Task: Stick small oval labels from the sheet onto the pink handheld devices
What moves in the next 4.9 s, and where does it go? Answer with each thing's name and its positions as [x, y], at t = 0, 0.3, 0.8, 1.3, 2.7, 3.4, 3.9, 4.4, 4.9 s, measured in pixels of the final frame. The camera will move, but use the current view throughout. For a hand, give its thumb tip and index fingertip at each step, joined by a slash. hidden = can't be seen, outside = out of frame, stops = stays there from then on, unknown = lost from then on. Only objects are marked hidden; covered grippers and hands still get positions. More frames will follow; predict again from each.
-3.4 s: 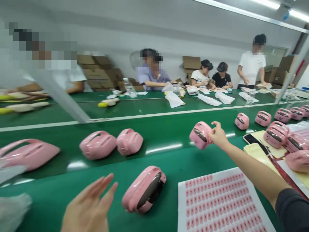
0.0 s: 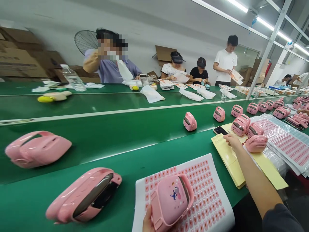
pink handheld device: hidden [177, 190] [175, 190] [174, 190] [139, 209] [159, 207] [159, 206] [158, 209] [130, 220]
right hand: [221, 134]/[221, 136] [198, 165]/[202, 167] [181, 188]/[187, 187] [182, 184]/[186, 185] outside [173, 199]/[183, 182] [174, 199]/[179, 180] [175, 192]/[185, 166] outside

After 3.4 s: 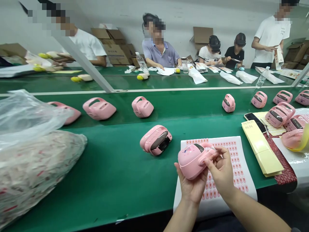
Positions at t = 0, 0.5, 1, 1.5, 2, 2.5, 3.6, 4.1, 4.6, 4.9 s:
pink handheld device: [195, 160] [194, 160] [193, 162] [176, 161] [179, 163] [205, 176] [206, 180] [203, 177] [205, 175] [205, 169]
small pink oval label: hidden hidden hidden hidden hidden [209, 170] [210, 175] [207, 175] [204, 175] [208, 171]
left hand: [178, 161]/[194, 150] [179, 160]/[194, 147] [178, 162]/[190, 150] [166, 161]/[172, 152] [184, 170]/[174, 154] [205, 190]/[203, 166] [206, 198]/[204, 171] unknown
right hand: [206, 158]/[214, 149] [206, 159]/[211, 147] [206, 155]/[215, 138] [185, 217]/[175, 210] [194, 192]/[196, 173] [209, 171]/[210, 144] [210, 169]/[207, 141] [207, 164]/[203, 149] [212, 149]/[208, 138] [213, 147]/[210, 141]

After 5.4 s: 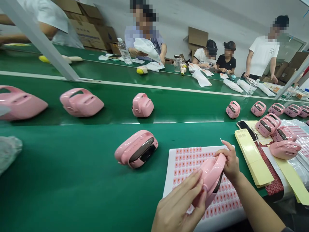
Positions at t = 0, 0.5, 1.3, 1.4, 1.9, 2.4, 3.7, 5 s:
pink handheld device: [209, 179] [220, 176] [224, 179] [225, 179] [223, 180] [224, 180] [216, 186] [213, 110]
left hand: [200, 193]/[206, 186] [207, 196]/[213, 194] [212, 194]/[219, 191] [214, 195]/[219, 190] [210, 192]/[217, 198] [213, 194]/[219, 196] [221, 203]/[216, 188] [184, 174]/[188, 159]
right hand: [218, 156]/[219, 143] [231, 159]/[235, 150] [240, 167]/[242, 160] [240, 167]/[239, 163] [239, 170]/[245, 161] [239, 168]/[248, 160] [222, 161]/[226, 150] [180, 104]/[189, 95]

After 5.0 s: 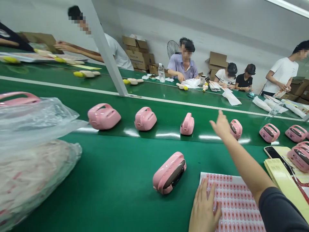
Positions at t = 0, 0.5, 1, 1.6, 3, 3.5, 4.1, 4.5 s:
pink handheld device: [187, 124] [199, 134] [243, 205] [217, 201] [235, 212] [254, 213] [250, 212] [251, 214]
left hand: [212, 203]/[214, 184] [209, 195]/[211, 182] unknown
right hand: [210, 122]/[218, 113] [196, 126]/[201, 120] [260, 183]/[251, 164] [272, 155]/[272, 153] [275, 154]/[274, 158] [252, 202]/[253, 204] [246, 200]/[249, 203] [252, 205]/[251, 212]

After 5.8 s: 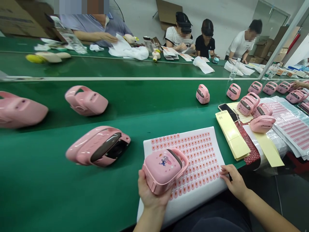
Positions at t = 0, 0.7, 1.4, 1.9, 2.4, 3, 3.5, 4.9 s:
pink handheld device: [164, 169] [168, 169] [170, 171] [170, 171] [168, 172] [168, 172] [166, 170] [168, 172]
small pink oval label: hidden [192, 168] [190, 173] [189, 173] [186, 173] [186, 172] [177, 167] hidden
left hand: [142, 168]/[150, 157] [141, 184]/[160, 159] [142, 188]/[163, 161] [144, 185]/[166, 159] [146, 184]/[167, 161] [146, 185]/[163, 160] [150, 181]/[165, 156] [154, 174]/[165, 157]
right hand: [224, 174]/[220, 167] [195, 172]/[201, 162] [194, 176]/[202, 175] [192, 175]/[199, 174] [190, 173]/[198, 171] [190, 174]/[198, 168] [187, 187]/[185, 170] [219, 179]/[214, 168]

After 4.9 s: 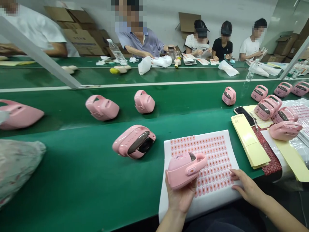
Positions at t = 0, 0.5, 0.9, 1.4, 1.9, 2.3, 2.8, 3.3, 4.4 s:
pink handheld device: [185, 169] [184, 178] [205, 183] [206, 184] [207, 185] [206, 185] [205, 186] [206, 186] [199, 95]
small pink oval label: hidden hidden [216, 184] [211, 179] [212, 182] [211, 182] [208, 181] [205, 180] hidden
left hand: [174, 170]/[183, 155] [171, 177]/[180, 161] [203, 193]/[197, 166] [199, 190]/[202, 169] [205, 191]/[202, 169] [206, 194]/[201, 172] [201, 192]/[201, 173] [205, 197]/[202, 173] [185, 151]/[187, 138]
right hand: [234, 184]/[229, 172] [233, 175]/[234, 164] [223, 188]/[240, 190] [218, 195]/[222, 190] [224, 194]/[234, 193] [220, 197]/[225, 194] [216, 195]/[221, 187] [234, 174]/[241, 153] [204, 96]/[209, 87]

